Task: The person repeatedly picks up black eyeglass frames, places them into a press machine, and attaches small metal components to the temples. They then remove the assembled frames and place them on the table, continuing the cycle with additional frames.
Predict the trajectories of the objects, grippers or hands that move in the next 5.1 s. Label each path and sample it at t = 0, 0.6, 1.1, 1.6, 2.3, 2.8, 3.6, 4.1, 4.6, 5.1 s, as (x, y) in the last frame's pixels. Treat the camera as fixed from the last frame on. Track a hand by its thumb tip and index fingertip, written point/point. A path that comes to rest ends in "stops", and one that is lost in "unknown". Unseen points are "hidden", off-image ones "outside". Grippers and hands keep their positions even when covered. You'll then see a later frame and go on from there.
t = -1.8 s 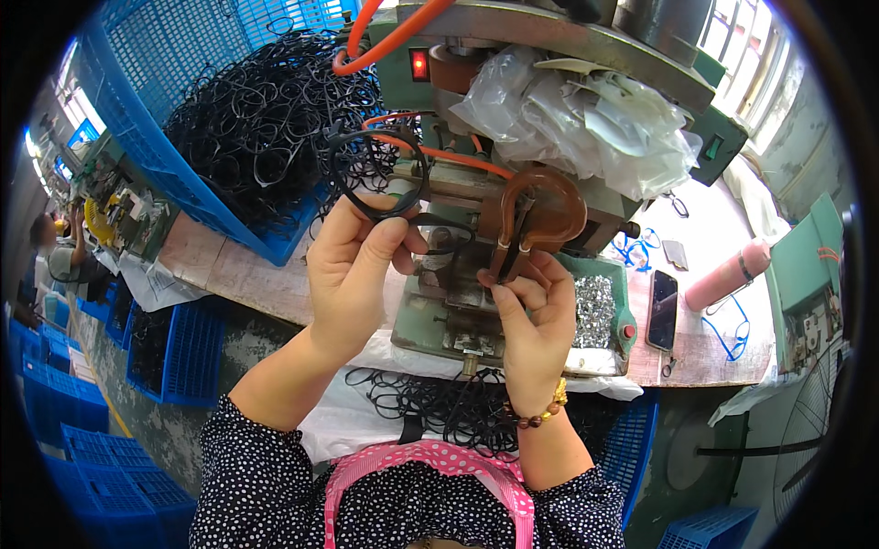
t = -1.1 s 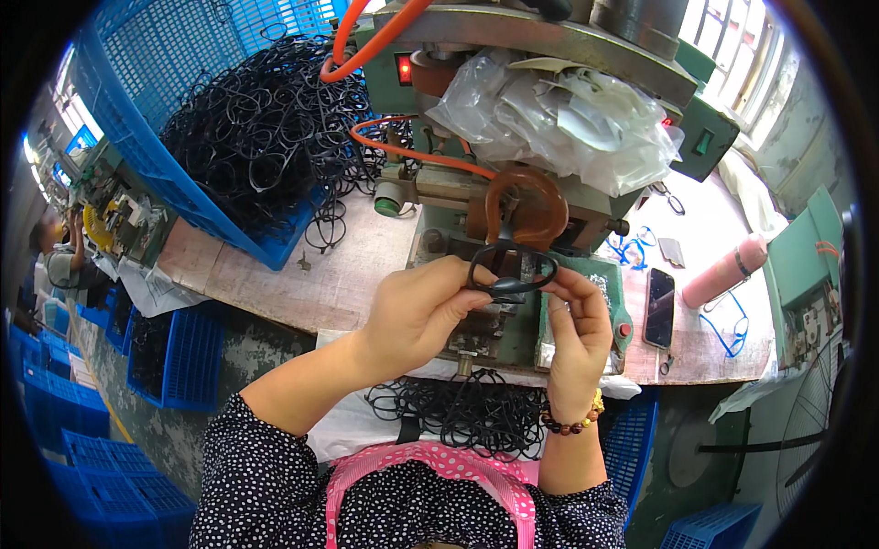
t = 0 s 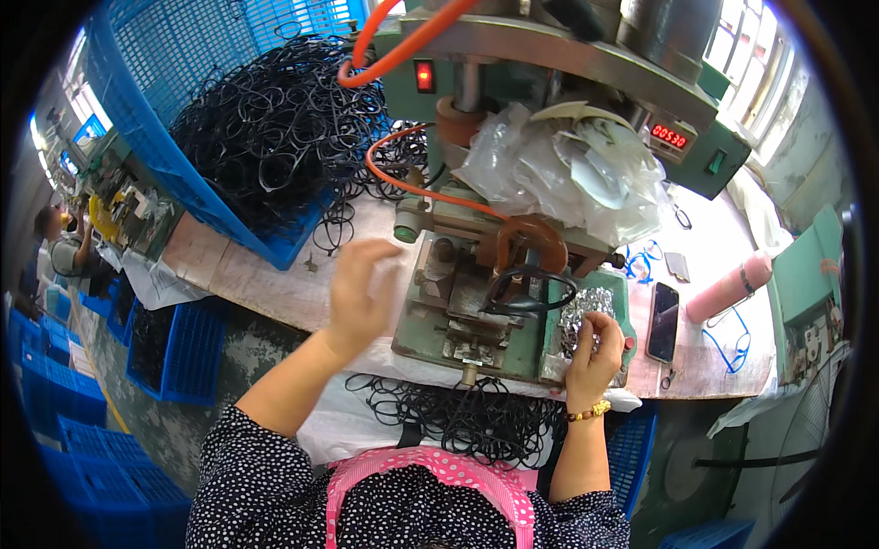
black eyeglass frame: hidden (352, 234) (334, 284) (346, 305) (365, 303) (350, 279) (473, 305) (511, 312) (523, 295) (520, 293)
left hand: (393, 271)/(391, 251) (351, 206)/(341, 198) (332, 260)/(323, 255) (334, 274)/(333, 262) (357, 285)/(348, 289) (339, 260)/(341, 257) (465, 315)/(476, 301) (502, 330)/(501, 307) (503, 321)/(505, 300) (355, 256)/(347, 243)
right hand: (586, 322)/(587, 319) (588, 323)/(588, 318) (592, 324)/(595, 320) (584, 329)/(582, 320) (585, 331)/(582, 320) (548, 320)/(550, 311) (514, 306)/(532, 276) (605, 323)/(618, 307) (568, 324)/(572, 320) (583, 325)/(585, 325)

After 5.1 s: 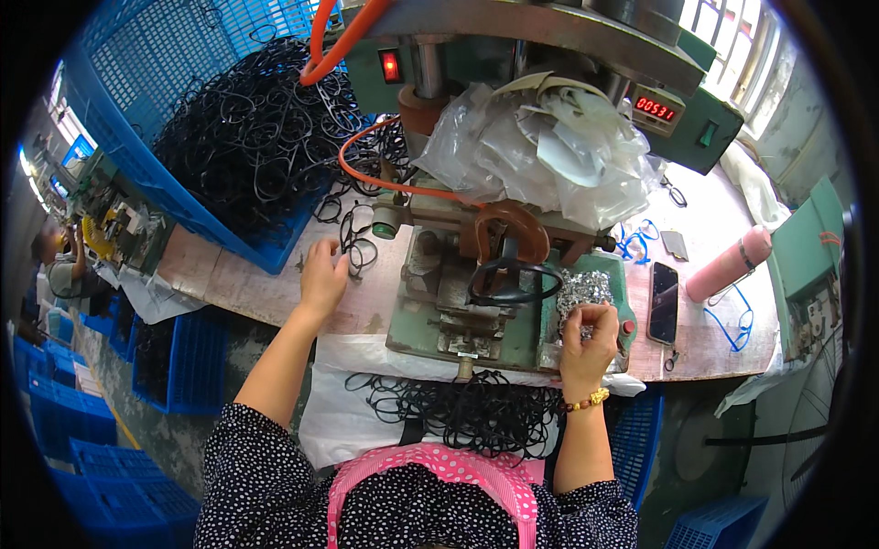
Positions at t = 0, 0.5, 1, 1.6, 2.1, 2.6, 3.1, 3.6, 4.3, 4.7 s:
black eyeglass frame: (349, 244) (348, 271) (353, 264) (367, 278) (349, 277) (313, 245) (363, 213) (365, 216) (413, 282) (509, 282)
left hand: (345, 255)/(337, 242) (342, 273)/(333, 272) (355, 275)/(352, 268) (368, 292)/(371, 284) (350, 290)/(348, 271) (309, 263)/(319, 230) (361, 224)/(364, 192) (363, 228)/(365, 194) (404, 307)/(419, 284) (478, 310)/(486, 289)
right hand: (580, 310)/(583, 311) (574, 312)/(575, 308) (577, 316)/(572, 308) (573, 317)/(571, 307) (573, 317)/(570, 306) (547, 304)/(546, 293) (509, 304)/(510, 290) (498, 301)/(507, 281) (499, 302)/(523, 257) (554, 308)/(563, 279)

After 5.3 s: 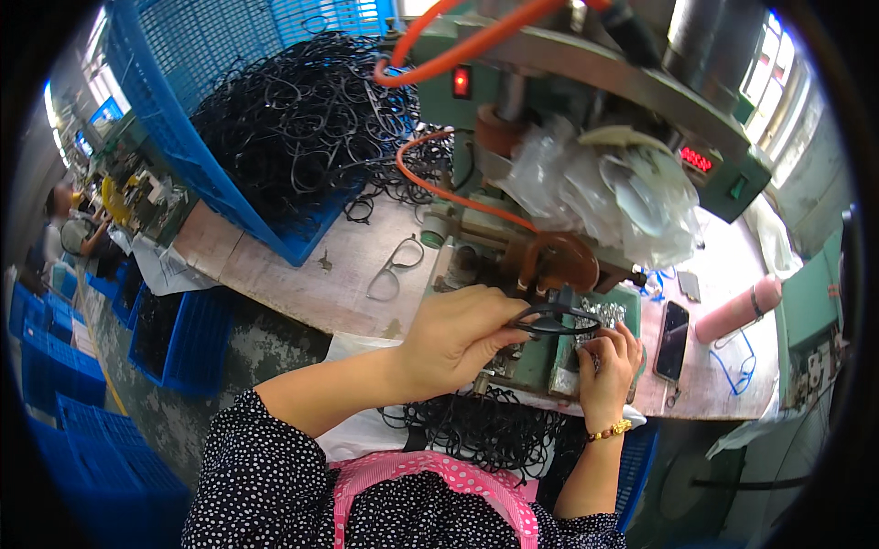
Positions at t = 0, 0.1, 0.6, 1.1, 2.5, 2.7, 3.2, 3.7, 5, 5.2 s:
black eyeglass frame: (554, 321) (563, 311) (575, 312) (575, 312) hidden hidden hidden hidden hidden hidden
black eyeglass frame: (394, 268) (394, 268) (394, 268) (385, 282) (433, 225) (435, 227) (538, 291) (550, 312) (569, 306) (569, 306)
black eyeglass frame: hidden hidden hidden hidden hidden hidden hidden hidden (359, 225) (372, 243)
left hand: (521, 337)/(529, 312) (525, 332)/(531, 307) (373, 299)/(387, 281) (390, 286)/(387, 285) (423, 232)/(432, 215) (423, 236)/(432, 218) (515, 315)/(515, 302) (526, 331)/(523, 310) (352, 205)/(349, 201) (360, 228)/(358, 209)
right hand: (587, 350)/(592, 348) (587, 343)/(591, 340) (604, 337)/(605, 333) (600, 339)/(597, 331) (514, 316)/(547, 279) (513, 316)/(547, 275) (588, 327)/(602, 302) (586, 359)/(593, 349) (595, 354)/(597, 347) (594, 355)/(597, 350)

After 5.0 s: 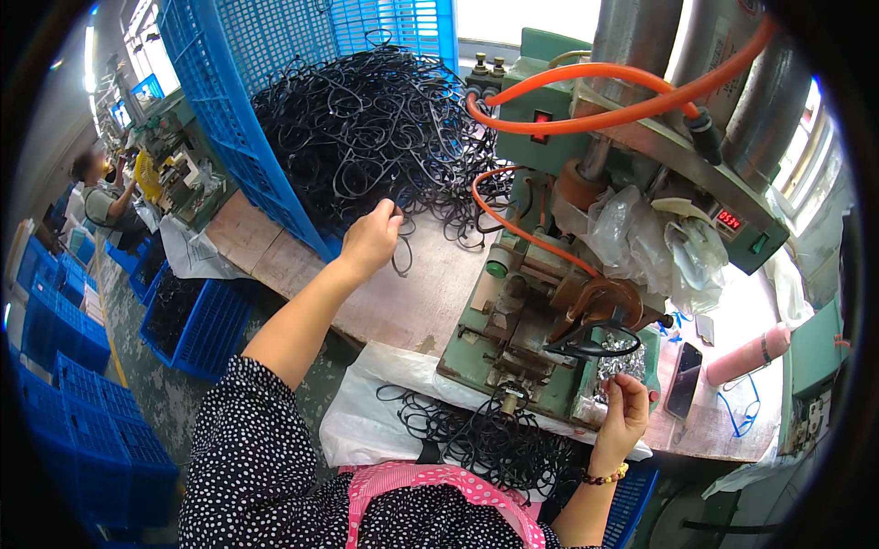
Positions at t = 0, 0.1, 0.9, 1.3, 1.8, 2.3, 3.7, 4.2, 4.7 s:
black eyeglass frame: (401, 240) (412, 259) (433, 289) (473, 251) (557, 326) (563, 341) (567, 333) hidden hidden
black eyeglass frame: hidden hidden hidden hidden hidden hidden (425, 298) (511, 344) (488, 256)
left hand: (400, 220)/(396, 215) (406, 244)/(406, 225) (440, 295)/(445, 281) (475, 262)/(483, 244) (537, 342)/(548, 331) (548, 360)/(553, 342) (424, 304)/(421, 288) (485, 338)/(500, 323) (469, 264)/(484, 250)
right hand: (614, 387)/(617, 380) (613, 388)/(616, 383) (575, 363)/(583, 356) (546, 344)/(577, 318) (602, 360)/(619, 339) (610, 392)/(620, 379) (604, 386)/(611, 374) (599, 374)/(601, 364) (546, 343)/(583, 305)

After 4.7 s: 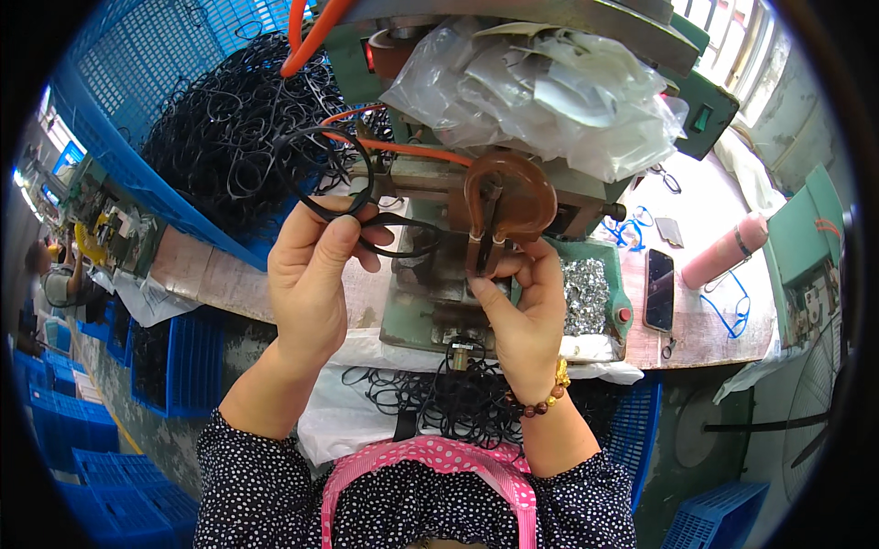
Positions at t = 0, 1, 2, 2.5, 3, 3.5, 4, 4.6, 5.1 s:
black eyeglass frame: (361, 213) (517, 278) (529, 272) (529, 272) hidden hidden hidden hidden hidden
black eyeglass frame: hidden hidden (352, 277) (357, 266) (305, 239) (367, 208) (499, 268) (510, 273) (522, 270)
left hand: (342, 227)/(357, 207) (478, 302)/(488, 275) (376, 306)/(372, 300) (347, 284)/(361, 260) (313, 246)/(315, 240) (352, 219)/(368, 204) (472, 303)/(467, 285) (479, 302)/(473, 284) (352, 254)/(368, 239)
right hand: (475, 287)/(507, 235) (565, 316)/(571, 307) (580, 304)/(579, 302) (579, 306)/(576, 303) (550, 298)/(554, 294) (476, 287)/(503, 251) (540, 291)/(551, 262) (563, 311)/(569, 304) (584, 302)/(586, 301)

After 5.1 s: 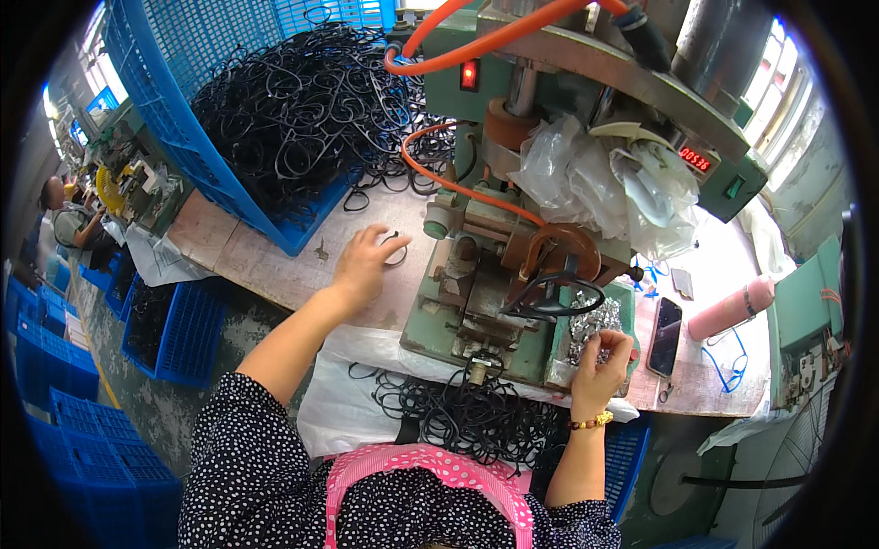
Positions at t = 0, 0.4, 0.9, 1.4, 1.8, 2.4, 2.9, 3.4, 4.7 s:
black eyeglass frame: (380, 261) (350, 272) (367, 251) (428, 238) (448, 263) (527, 297) (543, 296) (548, 304) hidden
black eyeglass frame: hidden hidden hidden hidden hidden hidden hidden (369, 217) (423, 264)
left hand: (383, 255)/(402, 243) (343, 279)/(342, 275) (357, 255)/(368, 255) (415, 253)/(428, 241) (440, 273)/(452, 260) (500, 317)/(507, 303) (473, 301)/(477, 278) (373, 246)/(373, 236) (409, 256)/(409, 250)
right hand: (596, 337)/(599, 337) (592, 338)/(592, 332) (595, 336)/(595, 329) (539, 313)/(553, 293) (512, 307)/(544, 268) (625, 337)/(633, 325) (580, 338)/(585, 334) (595, 341)/(599, 338) (587, 333)/(588, 327)

